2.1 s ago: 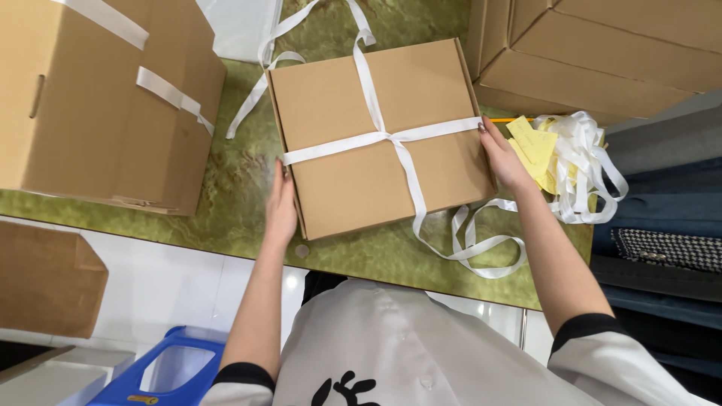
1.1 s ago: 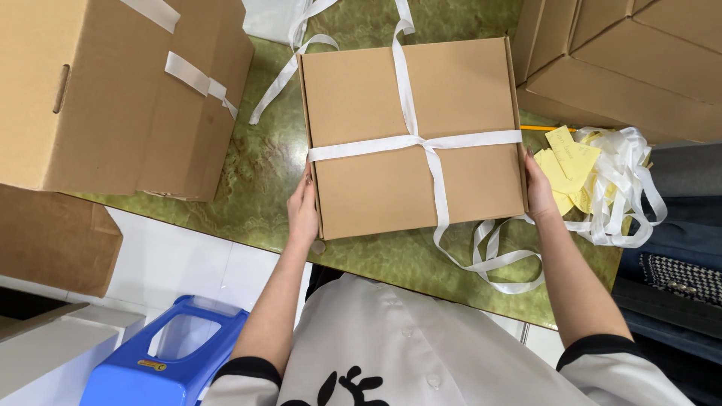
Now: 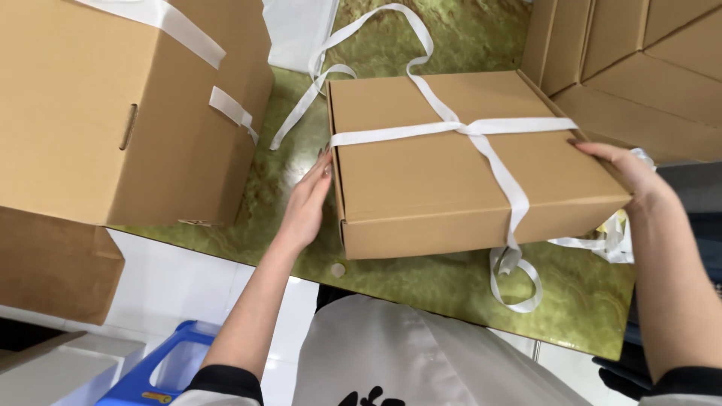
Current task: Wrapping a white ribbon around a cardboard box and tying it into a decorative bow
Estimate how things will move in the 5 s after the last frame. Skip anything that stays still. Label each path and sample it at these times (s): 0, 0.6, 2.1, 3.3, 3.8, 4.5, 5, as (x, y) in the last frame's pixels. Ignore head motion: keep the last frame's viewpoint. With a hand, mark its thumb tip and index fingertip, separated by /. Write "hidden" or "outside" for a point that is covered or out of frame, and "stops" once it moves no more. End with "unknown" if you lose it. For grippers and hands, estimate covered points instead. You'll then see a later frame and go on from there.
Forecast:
flat brown cardboard box: (463, 158) (454, 149) (495, 56) outside outside (396, 39) (405, 105)
long white satin ribbon: (467, 127) (463, 114) (553, 112) outside outside (492, 63) (460, 97)
left hand: (327, 171)/(331, 149) (336, 184)/(329, 117) (370, 137)/(329, 57) outside outside (315, 69)/(276, 54) (331, 107)/(308, 118)
right hand: (577, 144)/(570, 153) (579, 128)/(572, 138) (623, 112)/(568, 111) (456, 77)/(464, 54) (401, 84)/(389, 87) (529, 179)/(475, 223) (488, 225)/(493, 257)

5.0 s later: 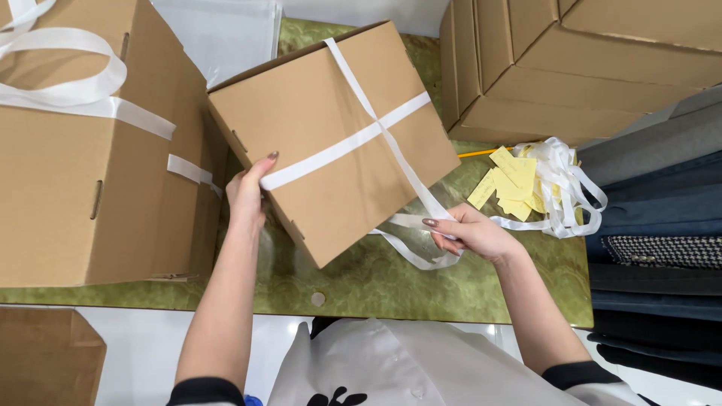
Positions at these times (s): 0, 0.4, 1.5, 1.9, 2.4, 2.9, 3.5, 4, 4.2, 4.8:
flat brown cardboard box: (336, 141) (357, 149) (373, 149) stops
long white satin ribbon: (380, 126) (394, 129) (405, 130) (411, 134) (423, 130) (399, 134) (392, 142) (402, 135) (396, 139) (383, 149)
left hand: (278, 154)/(264, 166) (292, 149)/(278, 170) (408, 176)/(411, 193) (408, 127)/(410, 150) (434, 119)/(426, 136) (381, 104)/(383, 125) (396, 234)/(387, 217) (398, 217)/(398, 237) (400, 204)/(405, 223) (376, 182)/(379, 189)
right hand: (427, 224)/(438, 250) (433, 207)/(441, 234) (451, 178)/(437, 202) (460, 177)/(444, 200) (396, 212)/(394, 199) (423, 205)/(425, 216) (410, 175)/(417, 194) (439, 153)/(453, 190) (434, 170)/(434, 191) (387, 228)/(399, 218)

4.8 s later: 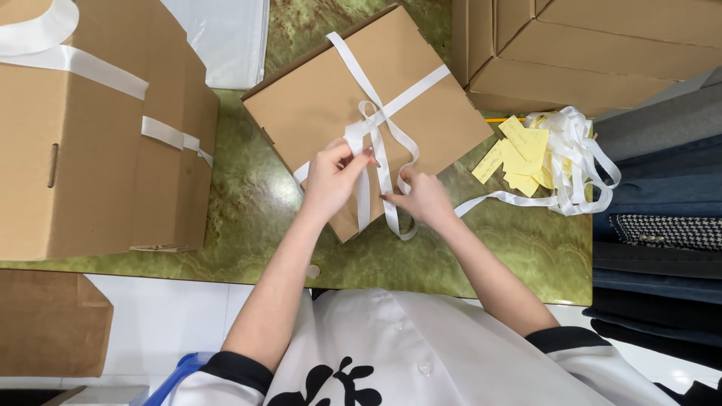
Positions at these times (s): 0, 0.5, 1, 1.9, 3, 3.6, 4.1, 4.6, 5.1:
long white satin ribbon: (381, 115) (384, 116) (388, 114) (416, 131) (398, 113) (403, 136) (401, 126) (391, 95) (388, 95)
left hand: (371, 152)/(375, 160) (368, 185)/(362, 191) (386, 167)/(380, 131) (409, 125)/(410, 138) (364, 136)/(369, 145) (354, 179)/(346, 191) (308, 178)/(292, 210) (297, 90)/(304, 113) (272, 66)/(259, 101)
right hand: (384, 201)/(398, 191) (404, 174)/(409, 176) (417, 161)/(425, 163) (417, 163)/(431, 170) (411, 152)/(445, 177) (427, 136)/(447, 162) (447, 120)/(447, 140) (450, 110)/(446, 128) (439, 112)/(438, 132)

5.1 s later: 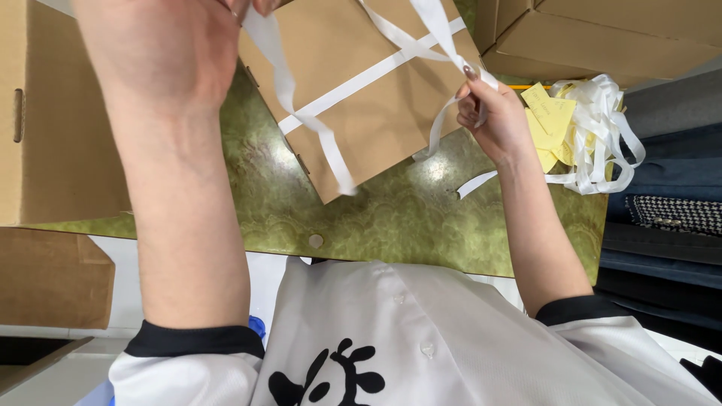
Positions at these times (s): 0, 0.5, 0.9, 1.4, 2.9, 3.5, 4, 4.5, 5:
long white satin ribbon: (415, 48) (400, 60) (371, 98) (391, 54) (363, 115) (372, 112) (374, 108) (364, 112) (371, 91)
left hand: (280, 1)/(263, 48) outside/(309, 47) outside/(297, 43) (375, 54)/(381, 77) (310, 110)/(295, 120) (354, 112)/(349, 129) (343, 126)/(343, 140) (353, 102)/(338, 120) (371, 98)/(367, 105)
right hand: (467, 74)/(463, 97) (467, 78)/(458, 108) (515, 71)/(498, 99) (473, 80)/(486, 52) (522, 134)/(525, 151) (373, 92)/(364, 115) (431, 129)/(437, 143) (435, 157)/(435, 159) (368, 108)/(366, 111)

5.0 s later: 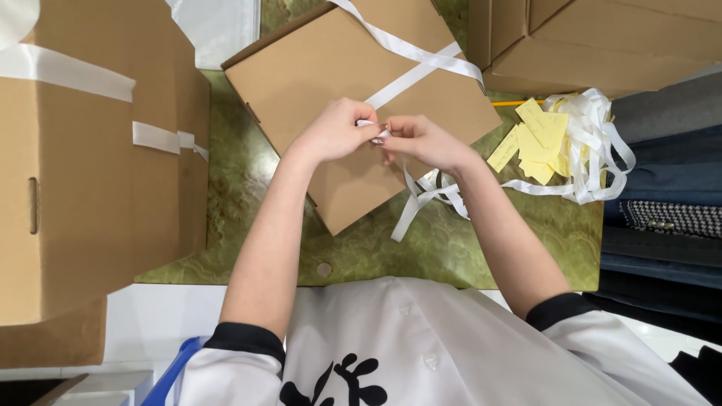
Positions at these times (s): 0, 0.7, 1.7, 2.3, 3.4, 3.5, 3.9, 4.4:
long white satin ribbon: (378, 126) (377, 99) (374, 103) (373, 111) (365, 104) (366, 103) (355, 113) (363, 104)
left hand: (378, 132)/(374, 139) (358, 126)/(343, 118) (357, 129)/(340, 114) (353, 130)/(347, 127) (357, 95)/(354, 101) (355, 95)/(353, 95) (341, 28)/(340, 31) (360, 60)/(324, 24)
right hand: (378, 145)/(375, 148) (399, 128)/(396, 139) (388, 130)/(387, 138) (388, 130)/(385, 138) (366, 110)/(359, 109) (365, 109)/(358, 109) (373, 93)/(376, 68) outside

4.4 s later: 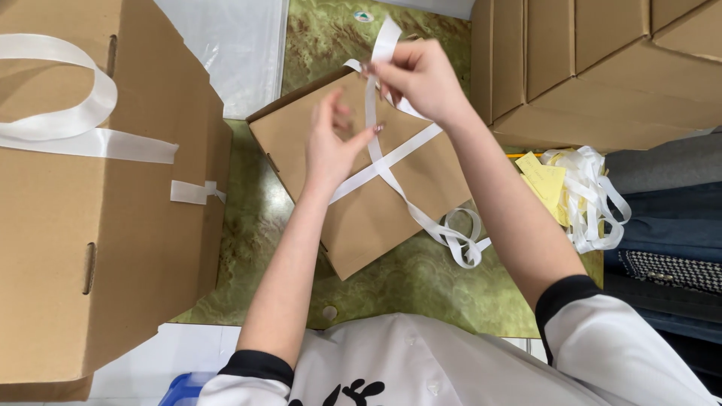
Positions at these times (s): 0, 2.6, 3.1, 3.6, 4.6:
long white satin ribbon: (380, 166) (389, 166) (386, 170) (379, 173) (376, 180)
left hand: (379, 126)/(347, 94) (373, 128)/(373, 129) (371, 118)/(375, 122) (353, 125)/(355, 125) (357, 140)/(358, 145)

